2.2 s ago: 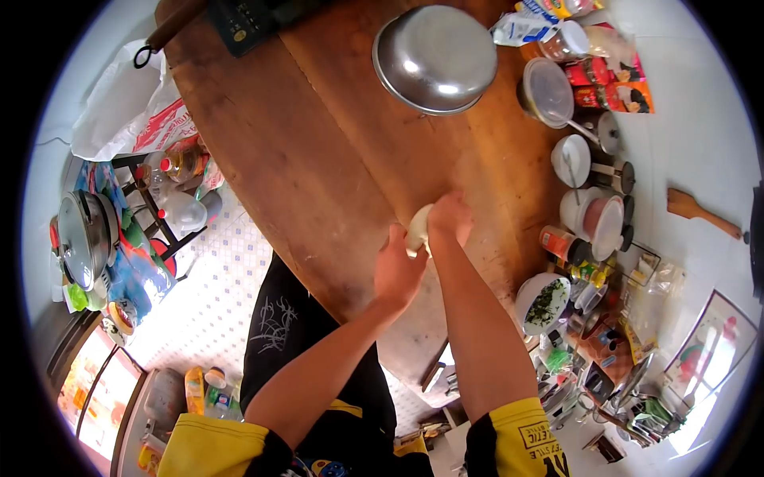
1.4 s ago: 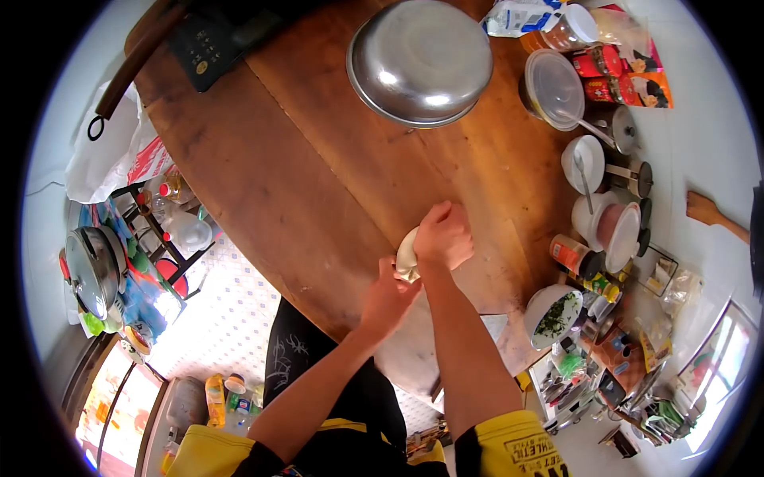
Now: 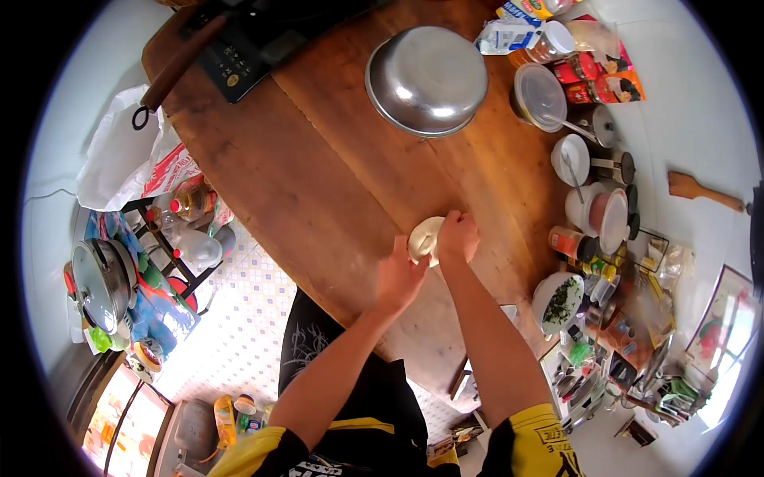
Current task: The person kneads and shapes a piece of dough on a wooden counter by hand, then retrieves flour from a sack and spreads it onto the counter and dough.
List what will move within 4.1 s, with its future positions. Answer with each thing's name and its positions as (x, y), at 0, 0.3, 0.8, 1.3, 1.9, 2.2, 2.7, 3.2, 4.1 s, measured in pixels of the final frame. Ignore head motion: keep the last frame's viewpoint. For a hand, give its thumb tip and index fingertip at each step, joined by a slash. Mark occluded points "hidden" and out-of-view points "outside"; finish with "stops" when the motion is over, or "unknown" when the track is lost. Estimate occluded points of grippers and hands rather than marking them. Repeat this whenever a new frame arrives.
pale ball of dough: (426, 240) (427, 251) (420, 231) (429, 245) (419, 237) (424, 236) (427, 243) (424, 233) (408, 230)
left hand: (429, 258)/(411, 246) (429, 259)/(419, 245) (437, 255)/(411, 241) (423, 262)/(413, 242) (437, 269)/(410, 250) (424, 259)/(411, 241) (418, 271)/(404, 234) (427, 252)/(410, 239) (424, 252)/(396, 233)
right hand: (461, 207)/(454, 219) (450, 196)/(445, 209) (457, 191)/(451, 202) (461, 207)/(457, 218) (455, 200)/(449, 212) (464, 205)/(455, 217) (460, 206)/(454, 218) (467, 201)/(458, 212) (453, 195)/(444, 208)

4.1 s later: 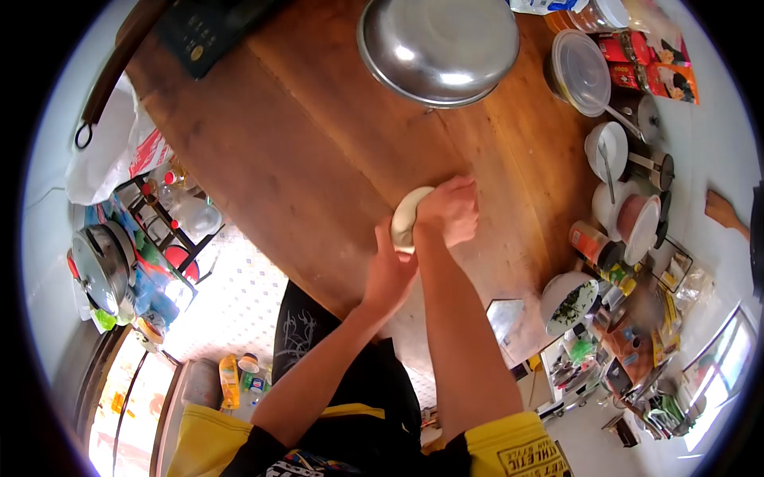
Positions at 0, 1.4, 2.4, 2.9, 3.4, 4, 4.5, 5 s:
pale ball of dough: (408, 217) (429, 238) (435, 239) (419, 241) (425, 236) (413, 239) (421, 234) (429, 233)
left hand: (424, 246)/(394, 219) (422, 259)/(412, 242) (425, 257)/(415, 226) (423, 269)/(404, 230) (422, 256)/(413, 232) (397, 270)/(380, 234) (419, 251)/(403, 239) (419, 260)/(400, 232)
right hand: (466, 179)/(454, 192) (469, 193)/(472, 204) (472, 198)/(464, 210) (454, 200)/(454, 208) (463, 200)/(462, 210) (434, 197)/(433, 201) (458, 193)/(455, 204) (448, 190)/(451, 197)

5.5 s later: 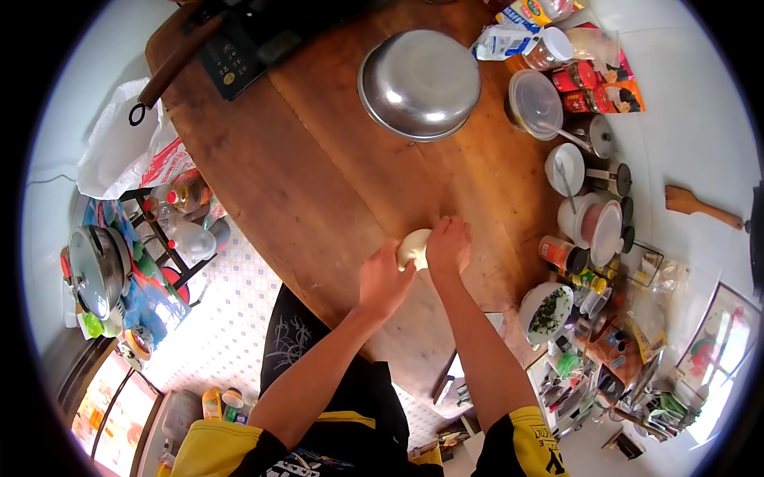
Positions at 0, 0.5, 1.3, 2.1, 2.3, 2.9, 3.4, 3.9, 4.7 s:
pale ball of dough: (415, 248) (403, 250) (391, 260) (398, 259) (399, 259) (409, 253) (404, 258) (411, 259) (402, 250)
left hand: (412, 260)/(399, 247) (407, 271)/(386, 254) (391, 273)/(385, 249) (399, 267)/(393, 251) (394, 275)/(383, 252) (401, 271)/(390, 248) (410, 278)/(393, 252) (405, 262)/(393, 246) (408, 272)/(393, 253)
right hand: (446, 213)/(441, 223) (417, 203)/(421, 210) (414, 212)/(415, 223) (425, 208)/(423, 221) (420, 218)/(421, 227) (438, 214)/(436, 226) (423, 208)/(424, 217) (444, 219)/(440, 229) (440, 209)/(434, 223)

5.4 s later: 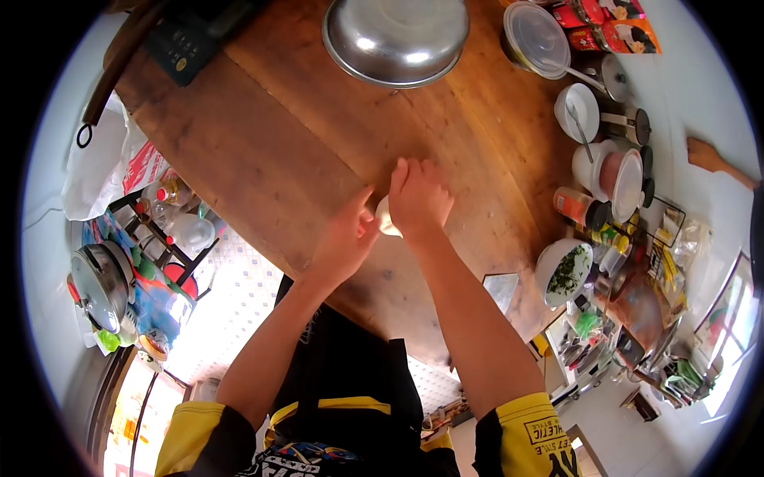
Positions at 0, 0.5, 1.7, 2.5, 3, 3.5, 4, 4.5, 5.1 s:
pale ball of dough: (388, 216) (394, 208) (412, 209) (403, 204) (412, 229) (397, 213) (406, 243) (393, 227) (427, 230)
left hand: (379, 221)/(375, 196) (404, 226)/(387, 221) (414, 228)/(396, 212) (413, 224)/(394, 208) (412, 226)/(397, 212) (411, 227)/(393, 223) (400, 239)/(392, 223) (403, 241)/(385, 229) (429, 180)/(427, 173)
right hand: (410, 164)/(414, 176) (409, 163)/(412, 171) (442, 161)/(439, 175) (438, 157)/(435, 171) (426, 156)/(421, 173) (411, 159)/(417, 171) (414, 164)/(411, 187) (408, 169)/(412, 181) (440, 264)/(459, 246)

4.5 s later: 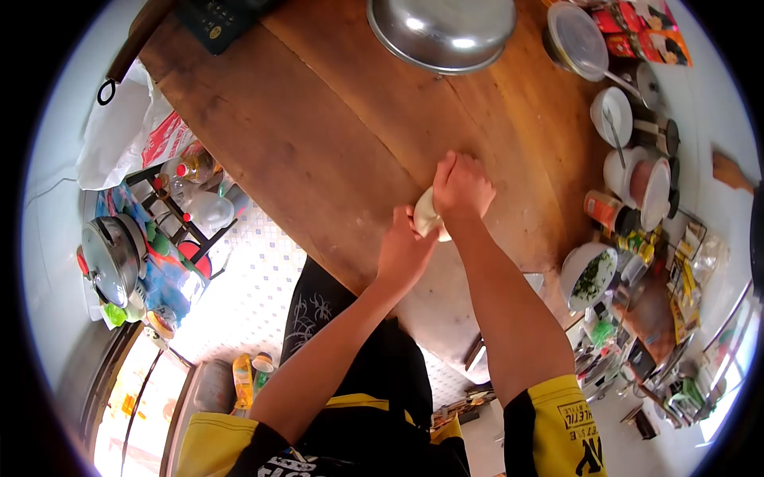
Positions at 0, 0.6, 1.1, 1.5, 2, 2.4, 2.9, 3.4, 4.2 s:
pale ball of dough: (429, 215) (464, 220) (456, 219) (465, 221) (467, 220) (474, 207) (462, 218) (479, 245) (502, 227)
left hand: (437, 230)/(419, 216) (470, 169)/(467, 161) (496, 162)/(492, 154) (511, 191)/(514, 184) (487, 204)/(513, 192) (468, 252)/(491, 234) (458, 202)/(466, 186) (452, 247)/(477, 230) (506, 202)/(524, 183)
right hand: (447, 156)/(449, 170) (470, 258)/(490, 241) (471, 261)/(490, 243) (475, 262)/(491, 244) stops

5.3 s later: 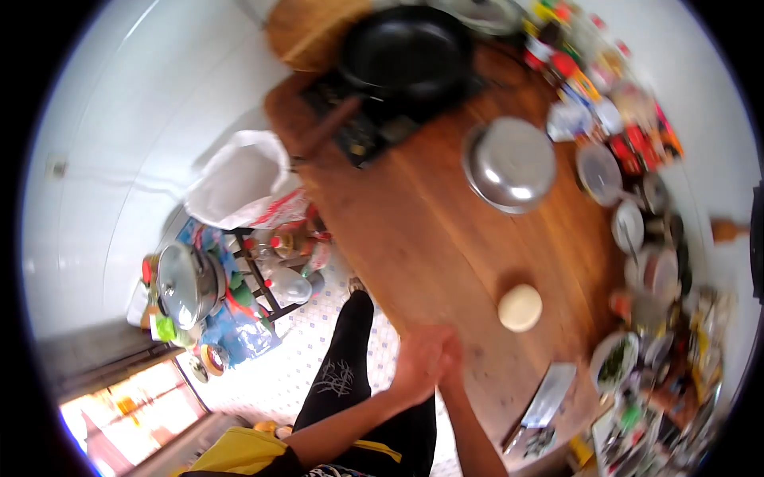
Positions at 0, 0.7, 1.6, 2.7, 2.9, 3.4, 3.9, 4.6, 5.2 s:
pale ball of dough: (519, 308) (519, 308) (519, 308) (519, 308) (519, 308) (536, 314) (515, 331) (524, 384) (518, 382)
left hand: (437, 355)/(438, 337) (259, 212)/(262, 217) (312, 192)/(313, 196) (289, 174)/(286, 179) (263, 176)/(265, 180) (370, 254)/(360, 261) (506, 291)/(491, 302) (514, 338)/(528, 313) (489, 342)/(508, 323)
right hand: (444, 339)/(438, 332) (291, 164)/(291, 160) (297, 166)/(304, 165) (299, 158)/(299, 160) (293, 166)/(294, 166) (507, 310)/(538, 303) (513, 344)/(531, 331) (527, 387)/(533, 381) (525, 386)/(529, 382)

